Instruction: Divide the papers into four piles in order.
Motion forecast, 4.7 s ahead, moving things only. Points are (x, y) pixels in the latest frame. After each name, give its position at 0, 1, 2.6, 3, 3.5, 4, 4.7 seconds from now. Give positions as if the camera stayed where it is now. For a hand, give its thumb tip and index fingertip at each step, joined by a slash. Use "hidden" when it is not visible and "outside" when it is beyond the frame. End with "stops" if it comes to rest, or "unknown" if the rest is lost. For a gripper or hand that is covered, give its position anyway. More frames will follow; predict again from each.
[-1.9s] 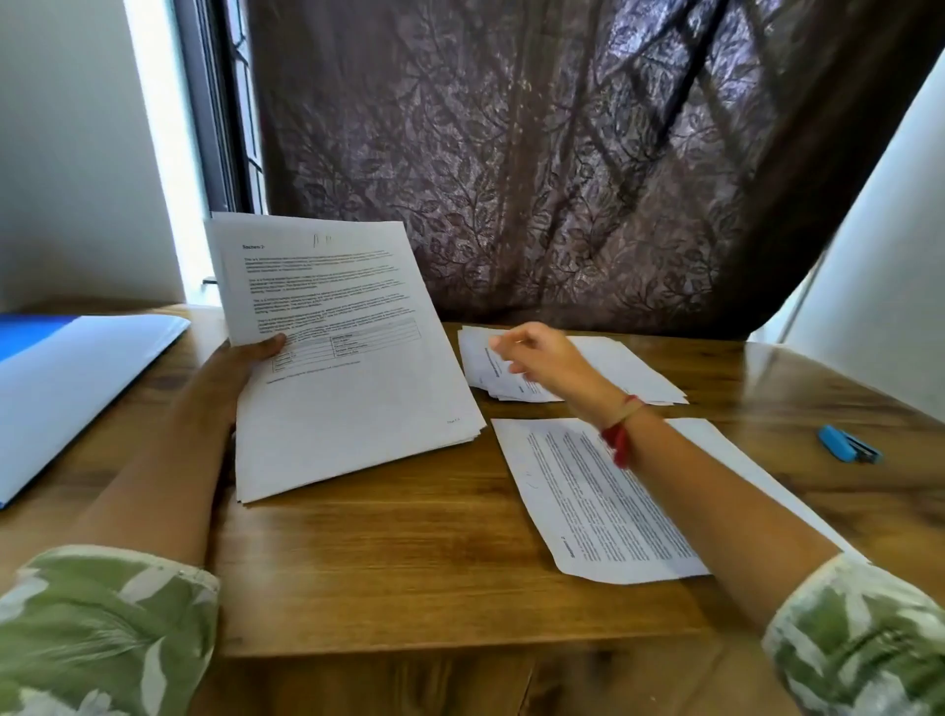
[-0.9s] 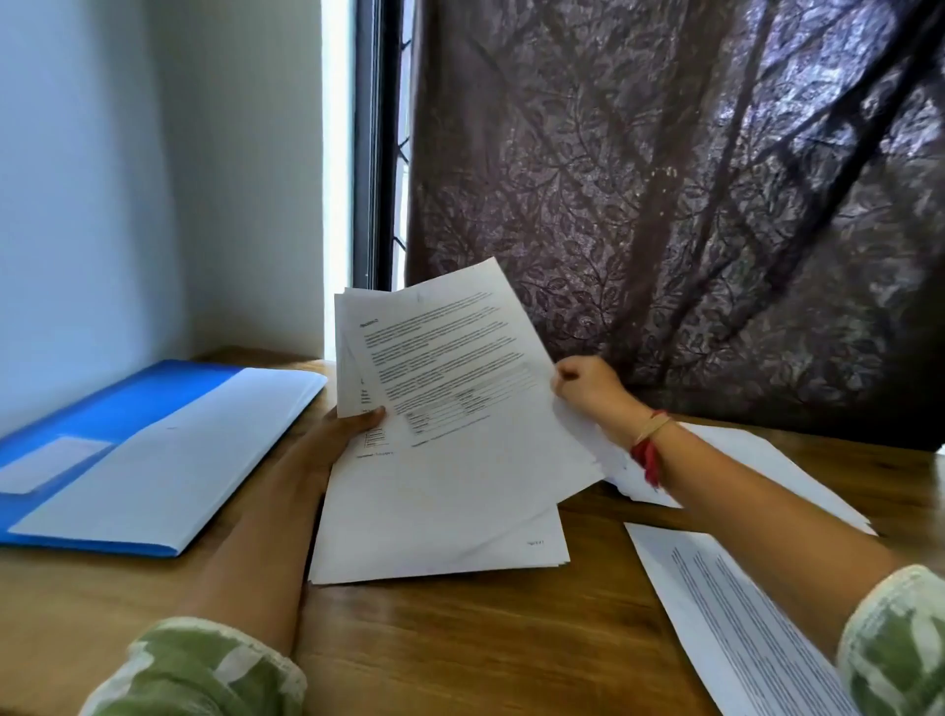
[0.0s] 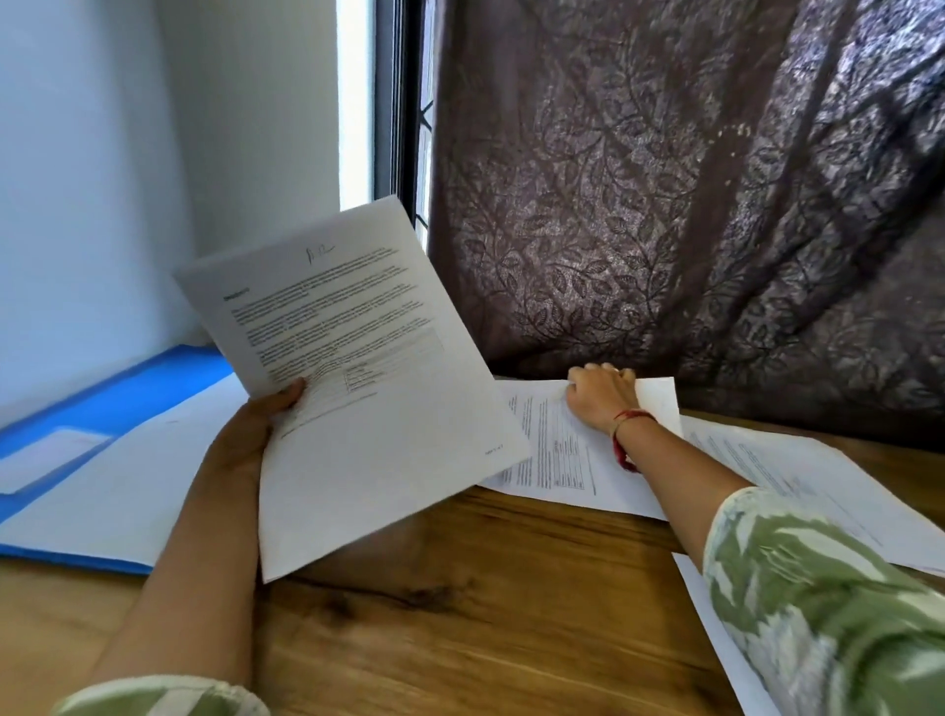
stack of printed papers: (362, 376) (530, 463) hidden (331, 358) (375, 374) (541, 477) (545, 446)
printed sheet: (569, 443) (456, 482) (456, 482) (456, 482) (456, 482) hidden hidden
printed sheet: hidden (610, 591) (671, 382) (564, 434) (746, 556) stops
printed sheet: hidden hidden hidden hidden hidden (545, 479) (560, 453)
left hand: (308, 383)/(318, 372) (476, 434)/(482, 405) unknown
right hand: (576, 381)/(576, 386) (625, 403)/(634, 413) (732, 422)/(721, 422) (622, 385)/(615, 397) (603, 370)/(588, 365) (636, 420)/(643, 409) (708, 420)/(682, 434)

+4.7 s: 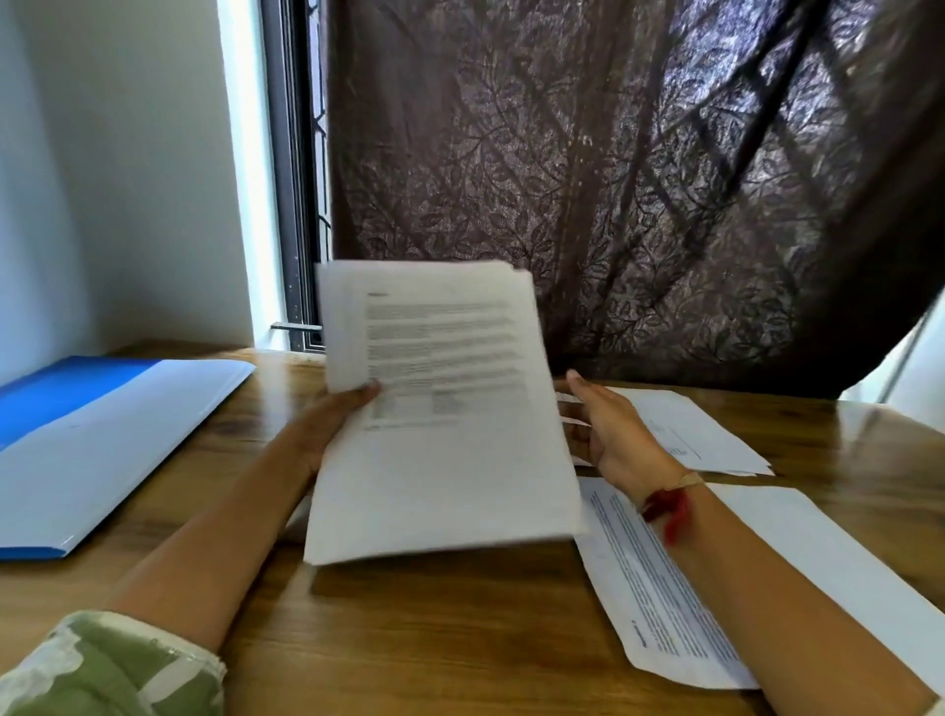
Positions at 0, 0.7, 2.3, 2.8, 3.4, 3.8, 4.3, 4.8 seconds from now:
stack of printed papers: (440, 410) (422, 382) (384, 387) (422, 394) (460, 426) (403, 425) (397, 431) (429, 443)
printed sheet: (446, 410) (432, 386) (726, 588) stops
printed sheet with title: hidden hidden (388, 387) (426, 394) (467, 420) (543, 361) (539, 383) (481, 415)
left hand: (379, 387)/(383, 376) (372, 377)/(358, 369) (341, 378)/(335, 369) (371, 380)/(371, 372) (400, 391)/(403, 381) (381, 384)/(382, 373) (372, 392)/(371, 383) (382, 383)/(390, 384)
right hand: (561, 372)/(544, 386) (538, 403)/(553, 384) (751, 438)/(768, 428) (566, 371)/(544, 394) (537, 404)/(541, 417) (613, 372)/(601, 383) (606, 381)/(600, 377) (555, 392)/(558, 397)

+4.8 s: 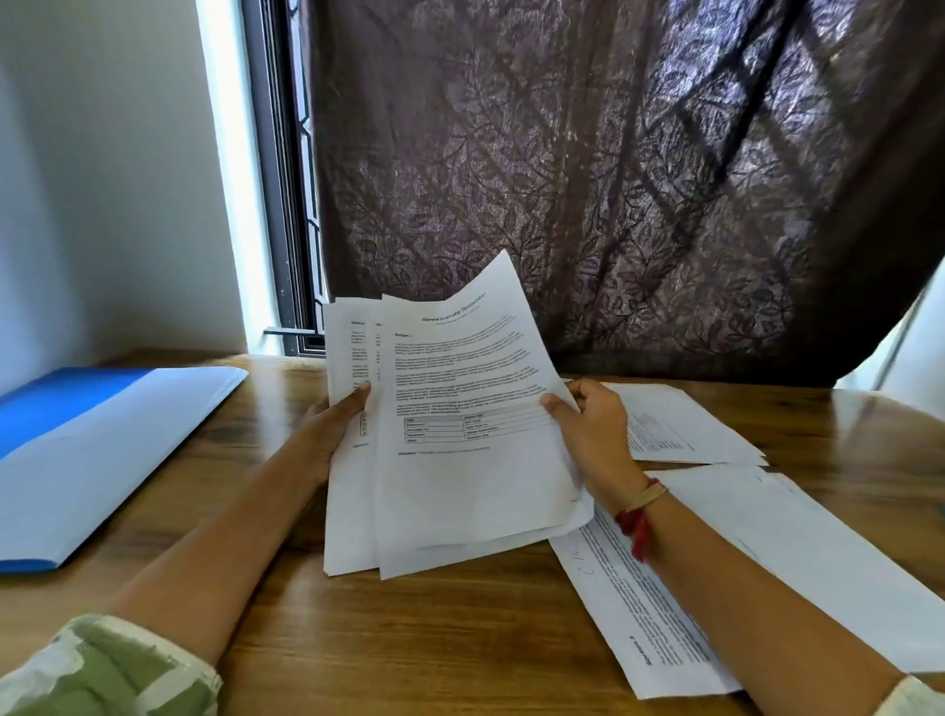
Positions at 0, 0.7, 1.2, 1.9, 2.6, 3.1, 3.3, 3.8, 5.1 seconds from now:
stack of printed papers: (421, 443) (435, 437) (377, 396) (340, 376) (298, 368) (267, 369) (275, 371) (319, 375) (261, 355)
printed sheet with title: (472, 413) (474, 407) (406, 372) (570, 294) (521, 345) (442, 343) (461, 337) (614, 315) (421, 525)
left hand: (373, 385)/(381, 385) (380, 397)/(380, 383) (329, 390)/(317, 381) (300, 382)/(295, 381) (264, 379)/(270, 381) (247, 377)/(239, 384) (253, 379)/(243, 387) (271, 383)/(278, 390) (226, 387)/(230, 388)
right hand: (545, 388)/(548, 393) (547, 384)/(530, 397) (538, 359)/(502, 372) (643, 389)/(652, 367) (587, 406)/(586, 401) (519, 395)/(511, 387) (541, 377)/(533, 366) (676, 399)/(679, 404) (536, 479)/(531, 450)

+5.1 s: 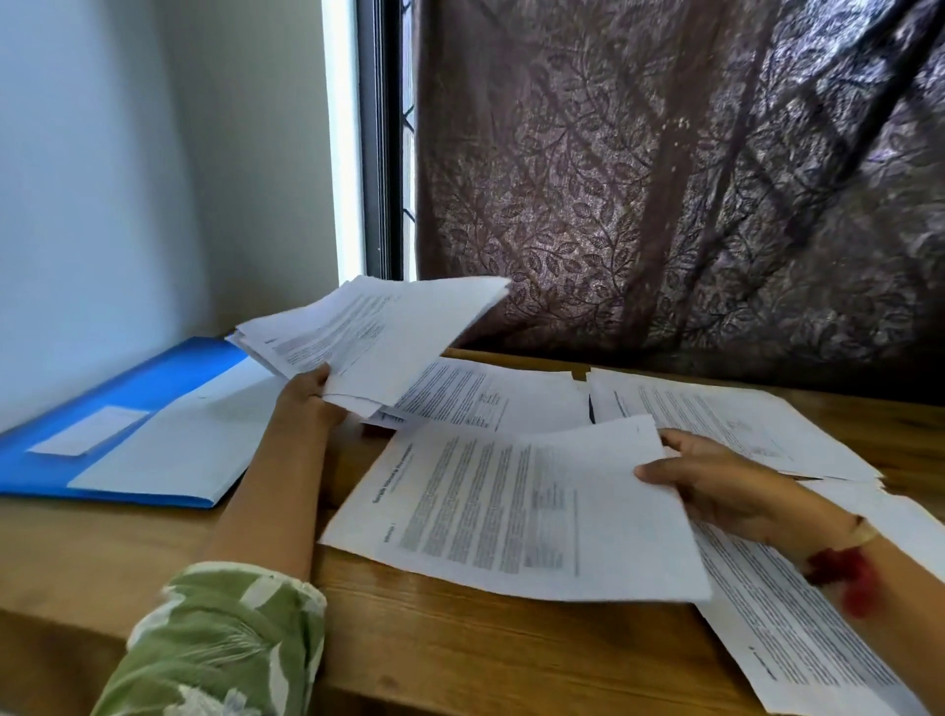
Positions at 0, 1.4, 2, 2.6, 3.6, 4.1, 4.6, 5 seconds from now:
stack of printed papers: (369, 337) (497, 389) (456, 371) (360, 318) (480, 381) (434, 369) (354, 324) (411, 349)
printed sheet with title: (524, 509) (502, 571) stops
printed sheet: hidden (526, 395) (602, 342) (582, 576) (524, 575) (524, 575) (524, 575) hidden
printed sheet: hidden hidden hidden hidden (504, 389) (540, 378) (554, 428) (573, 562)
left hand: (340, 364)/(340, 365) (462, 359)/(461, 349) (430, 350)/(430, 344) (348, 359)/(335, 354) (437, 355)/(436, 347) (430, 347)/(432, 341) (343, 365)/(346, 370) unknown
right hand: (635, 477)/(627, 448) (588, 403)/(608, 406) (674, 372)/(664, 368) (596, 472)/(592, 468) (587, 413)/(602, 407) (639, 380)/(632, 380) (624, 426)/(622, 428) (617, 458)/(621, 467)

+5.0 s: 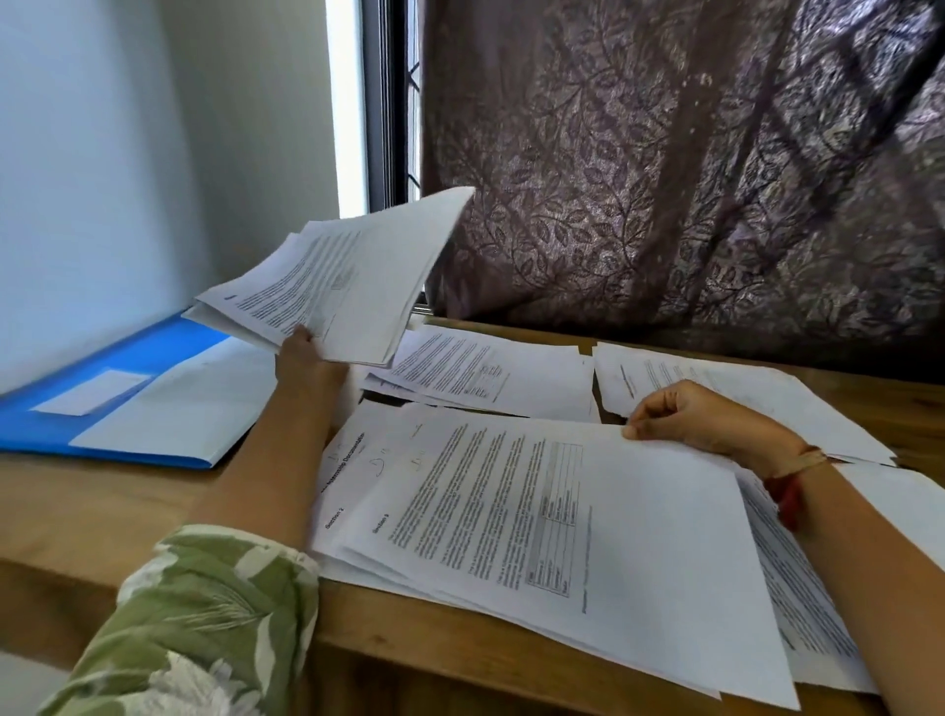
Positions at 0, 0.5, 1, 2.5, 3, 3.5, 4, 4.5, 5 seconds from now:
stack of printed papers: (412, 317) (487, 352) (515, 369) (368, 299) (495, 348) (500, 361) (411, 323) (371, 285) (497, 357)
printed sheet: (569, 531) (558, 562) (558, 562) hidden hidden hidden hidden hidden hidden
printed sheet: hidden hidden (527, 367) (581, 540) (572, 566) (572, 566) (572, 566) hidden hidden
printed sheet: hidden hidden hidden hidden hidden (525, 365) (585, 350) (594, 538) (578, 546)
printed health report sheet: hidden hidden hidden hidden hidden hidden hidden (386, 287) (507, 368)
right hand: (619, 430)/(622, 439) (653, 336)/(640, 358) (611, 373)/(610, 385) (600, 442)/(590, 445) (641, 334)/(616, 368) (601, 384)/(606, 390) (667, 361)/(656, 365) (618, 450)/(615, 452) (592, 363)/(592, 372)

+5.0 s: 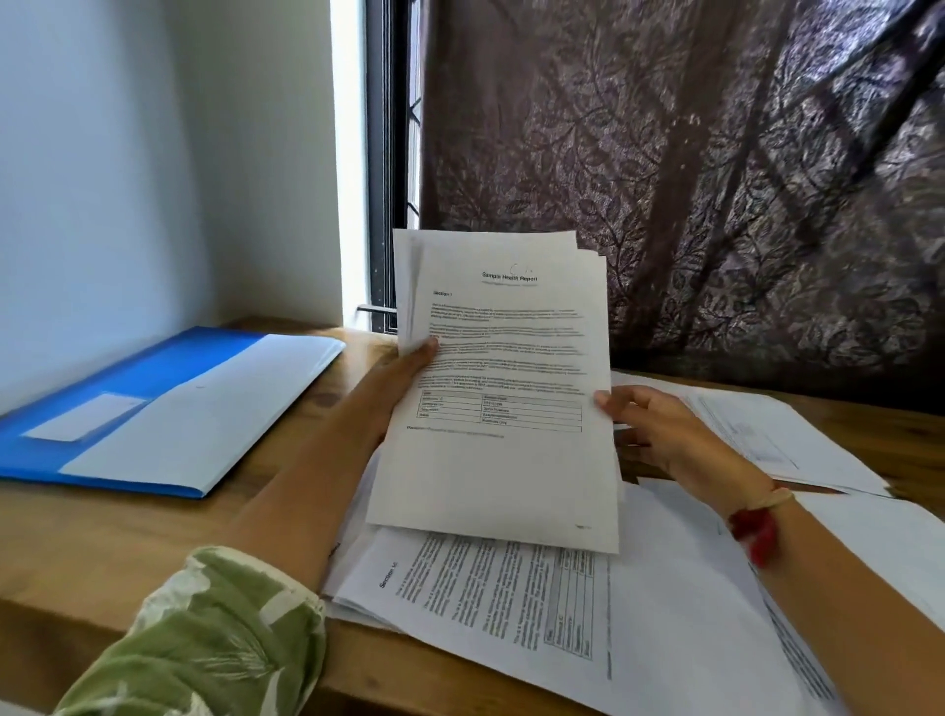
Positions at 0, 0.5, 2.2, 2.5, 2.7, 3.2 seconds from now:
stack of printed papers: (495, 384) (500, 382) hidden (334, 312) (371, 324) (430, 325)
printed health report sheet: (505, 396) (518, 394) (613, 352) (611, 352) (587, 358) (705, 334)
right hand: (590, 392)/(589, 400) (602, 400)/(600, 408) (679, 407)/(664, 391) (677, 410)/(663, 402) (666, 409)/(653, 400) (738, 421)/(726, 402)

